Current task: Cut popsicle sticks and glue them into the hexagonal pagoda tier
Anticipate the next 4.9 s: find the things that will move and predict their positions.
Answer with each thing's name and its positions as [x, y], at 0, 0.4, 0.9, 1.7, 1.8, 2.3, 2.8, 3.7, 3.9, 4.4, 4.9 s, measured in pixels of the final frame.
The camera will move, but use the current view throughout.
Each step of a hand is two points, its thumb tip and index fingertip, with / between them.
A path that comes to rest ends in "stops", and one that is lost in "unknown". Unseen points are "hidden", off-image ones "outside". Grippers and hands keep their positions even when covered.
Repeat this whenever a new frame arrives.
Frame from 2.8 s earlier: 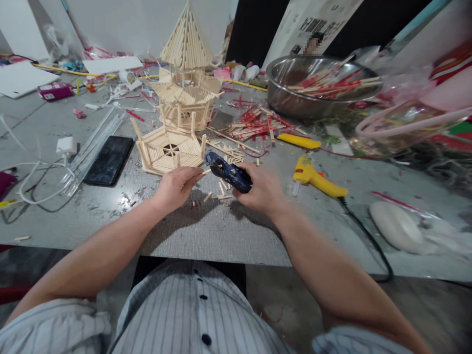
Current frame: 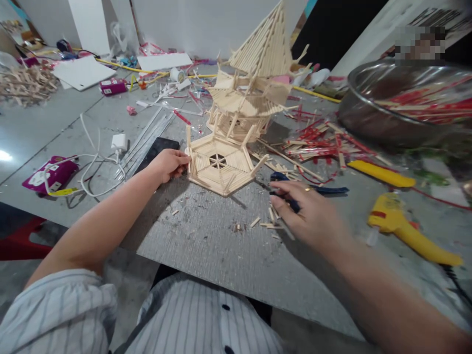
hexagonal wooden pagoda tier: [218, 161] [217, 161] [221, 164] [223, 173] [223, 173] [222, 173] [227, 180] stops
short wooden stick: [188, 161] [190, 163] [194, 165] [200, 172] [200, 173] [200, 173] [203, 182] stops
left hand: [198, 157]/[188, 162] [197, 157]/[190, 162] [196, 163]/[194, 165] [204, 173]/[198, 176] [203, 174]/[199, 176] [202, 174]/[200, 175] [205, 187]/[206, 184] [206, 189]/[211, 188] [205, 187]/[209, 188] [207, 186]/[206, 189] [207, 186]/[205, 191]
right hand: [271, 197]/[265, 184] [224, 189]/[222, 186] [227, 193]/[226, 197] [239, 206]/[236, 206] [240, 207]/[237, 207] [238, 206]/[237, 208] [249, 227]/[241, 222] [267, 186]/[221, 198] [258, 189]/[219, 195] [245, 194]/[219, 197] [245, 194]/[220, 195]

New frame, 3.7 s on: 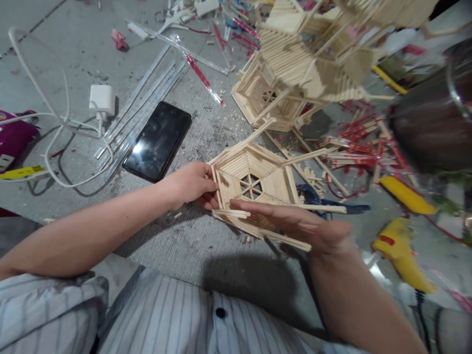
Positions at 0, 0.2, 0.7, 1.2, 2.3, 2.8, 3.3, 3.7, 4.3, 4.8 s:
hexagonal wooden pagoda tier: [251, 187] [252, 186] [252, 187] [252, 186] [253, 186] [254, 185] [254, 186] [261, 189] stops
left hand: [218, 190]/[227, 193] [218, 186]/[224, 192] [220, 185]/[220, 193] [220, 185]/[218, 194] [219, 178]/[213, 196] [221, 179]/[213, 195] [221, 178]/[214, 193] [224, 186]/[219, 203] [225, 185]/[221, 201] [222, 182]/[218, 199]
right hand: [326, 228]/[239, 209] [310, 227]/[239, 207] [285, 226]/[238, 209] [285, 226]/[243, 213] [281, 224]/[237, 212] [280, 223]/[238, 210] [284, 226]/[237, 209] [308, 236]/[250, 217] [301, 232]/[250, 217] [286, 240]/[249, 237]

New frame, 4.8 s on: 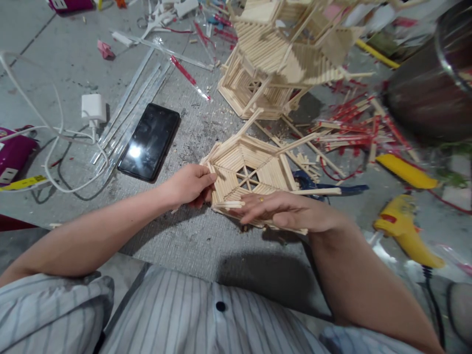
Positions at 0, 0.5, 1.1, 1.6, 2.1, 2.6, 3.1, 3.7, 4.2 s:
short wooden stick: [212, 176] [214, 184] [216, 187] [218, 190] [218, 191] [218, 191] [218, 193] [218, 195] [218, 190]
left hand: [214, 176]/[210, 193] [218, 187]/[214, 200] [221, 193]/[215, 206] [223, 195]/[219, 210] [222, 197]/[217, 210] [222, 196]/[220, 212] [223, 195]/[219, 215] [222, 193]/[222, 213] [223, 191]/[218, 209]
right hand: [274, 223]/[242, 226] [271, 230]/[257, 239] [272, 232]/[252, 234] [253, 230]/[243, 213] [252, 221]/[238, 215] [251, 224]/[236, 217] stops

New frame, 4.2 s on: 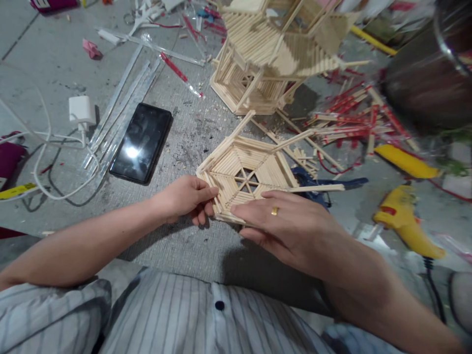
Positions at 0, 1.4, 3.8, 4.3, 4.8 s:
yellow hot glue gun: [402, 216] [402, 216] hidden [300, 171] [268, 171]

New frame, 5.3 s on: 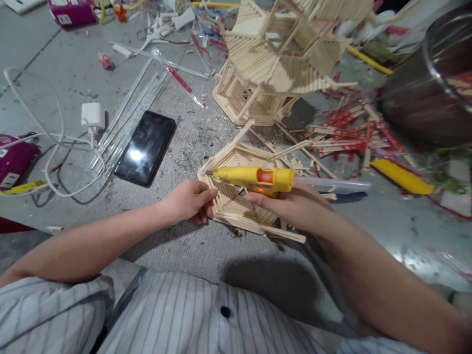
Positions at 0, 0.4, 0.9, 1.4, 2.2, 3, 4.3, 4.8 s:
yellow hot glue gun: [260, 179] [260, 180] [263, 182] [262, 182] [266, 184] [275, 180] [293, 192] [285, 181]
right hand: [242, 195]/[235, 188] [242, 195]/[234, 187] [241, 197]/[234, 191] [242, 197]/[241, 193] [246, 200]/[237, 194] [257, 195]/[250, 196] [278, 210]/[264, 210] [290, 199]/[270, 198]

